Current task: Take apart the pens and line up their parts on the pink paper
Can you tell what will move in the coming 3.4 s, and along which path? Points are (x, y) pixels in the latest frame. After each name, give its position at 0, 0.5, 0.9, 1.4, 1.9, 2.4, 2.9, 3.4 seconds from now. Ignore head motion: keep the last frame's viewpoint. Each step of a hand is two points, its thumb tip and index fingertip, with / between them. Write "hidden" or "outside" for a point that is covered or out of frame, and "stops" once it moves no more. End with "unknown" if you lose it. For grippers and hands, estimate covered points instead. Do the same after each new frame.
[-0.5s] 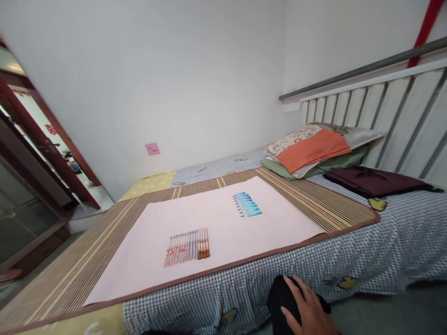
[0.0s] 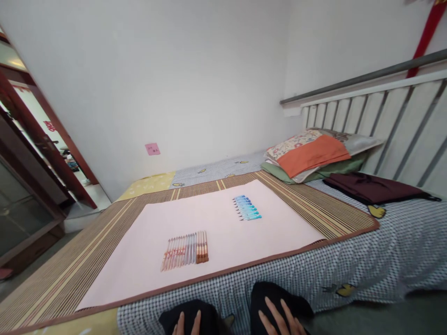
peach pen barrel: (206, 246) (206, 246) (206, 246) (206, 246) (207, 242) (208, 243) (212, 248) (214, 251)

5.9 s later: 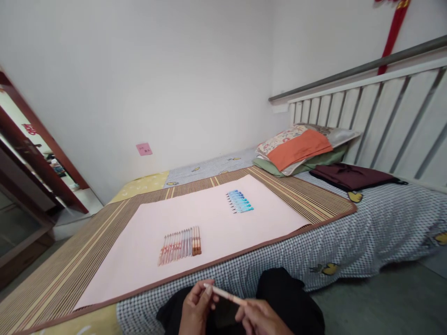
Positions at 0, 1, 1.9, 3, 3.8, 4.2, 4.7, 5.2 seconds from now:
peach pen barrel: (223, 294) (228, 281) (233, 284) (235, 287) (236, 292) (226, 250) (215, 209) (215, 211)
left hand: (213, 286)/(215, 283) (225, 289)/(226, 288) (224, 291)/(227, 304) (230, 295)/(237, 301) (225, 292)/(243, 309) (222, 255)/(222, 257) (203, 205)/(211, 208) (209, 209)/(213, 212)
right hand: (244, 306)/(237, 321) (229, 267)/(232, 276) (233, 273)/(235, 281) (234, 274)/(236, 285) (235, 276)/(237, 283) (226, 235)/(231, 245) (217, 203)/(216, 206) (218, 207)/(218, 209)

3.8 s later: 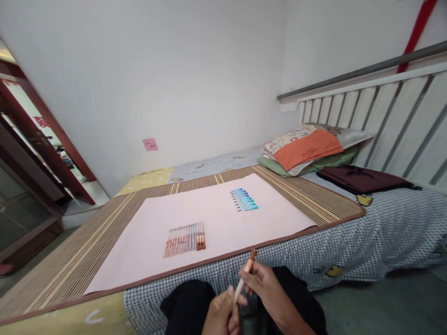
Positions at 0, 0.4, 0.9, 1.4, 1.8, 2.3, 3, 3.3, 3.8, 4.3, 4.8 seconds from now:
peach pen barrel: (240, 286) (231, 246) (220, 205) (220, 207) (216, 209) (215, 211) (213, 212) (212, 213) (208, 210) (209, 211) (214, 214)
peach pen cap with brown end: hidden hidden hidden hidden hidden hidden (230, 203) (227, 206) (213, 212) (210, 218) (218, 223)
left hand: (230, 285)/(247, 303) (227, 250)/(227, 252) (209, 201)/(216, 204) (214, 204)/(218, 208) (209, 206)/(214, 211) (208, 206)/(214, 212) (208, 209)/(210, 216) (209, 213)/(211, 213) (204, 206)/(211, 209) (205, 209)/(210, 212) (211, 210)/(215, 212)
right hand: (241, 270)/(241, 278) (232, 231)/(236, 240) (223, 199)/(221, 202) (223, 203)/(222, 206) (218, 204)/(218, 207) (218, 207)/(219, 209) (224, 203)/(224, 205) (225, 205)/(228, 207) (214, 210)/(213, 216) (210, 212)/(209, 221) (216, 205)/(217, 205)

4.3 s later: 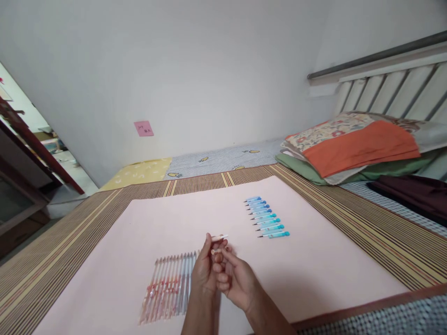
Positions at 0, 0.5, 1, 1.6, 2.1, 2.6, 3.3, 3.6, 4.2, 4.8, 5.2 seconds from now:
peach pen barrel: (216, 238) (223, 243) (222, 240) (223, 241) (225, 241) (225, 240) (230, 212) (226, 207) stops
peach pen cap with brown end: (218, 254) (229, 261) (224, 264) (230, 266) (229, 269) (227, 270) (221, 266) (219, 262) (219, 262) stops
white pen refill: (224, 235) (233, 238) (244, 230) (238, 238) (229, 249) (228, 250) (236, 249) (233, 246) (233, 246) (232, 245) (228, 242)
left hand: (210, 233)/(218, 239) (219, 235)/(225, 240) (216, 235)/(222, 242) (216, 235)/(225, 238) (218, 235)/(226, 240) (220, 235)/(224, 240) (220, 237)/(221, 240) (218, 236)/(218, 239) (218, 236)/(217, 238) (218, 235)/(218, 238) (214, 238)/(214, 237)
right hand: (218, 245)/(217, 260) (230, 237)/(230, 233) (253, 223)/(250, 223) (243, 229)/(243, 234) (235, 238)/(232, 231) (233, 239)/(228, 244) (237, 211)/(232, 211) (233, 204)/(230, 205) (231, 203)/(228, 204) (231, 203)/(228, 205) (235, 206)/(233, 209)

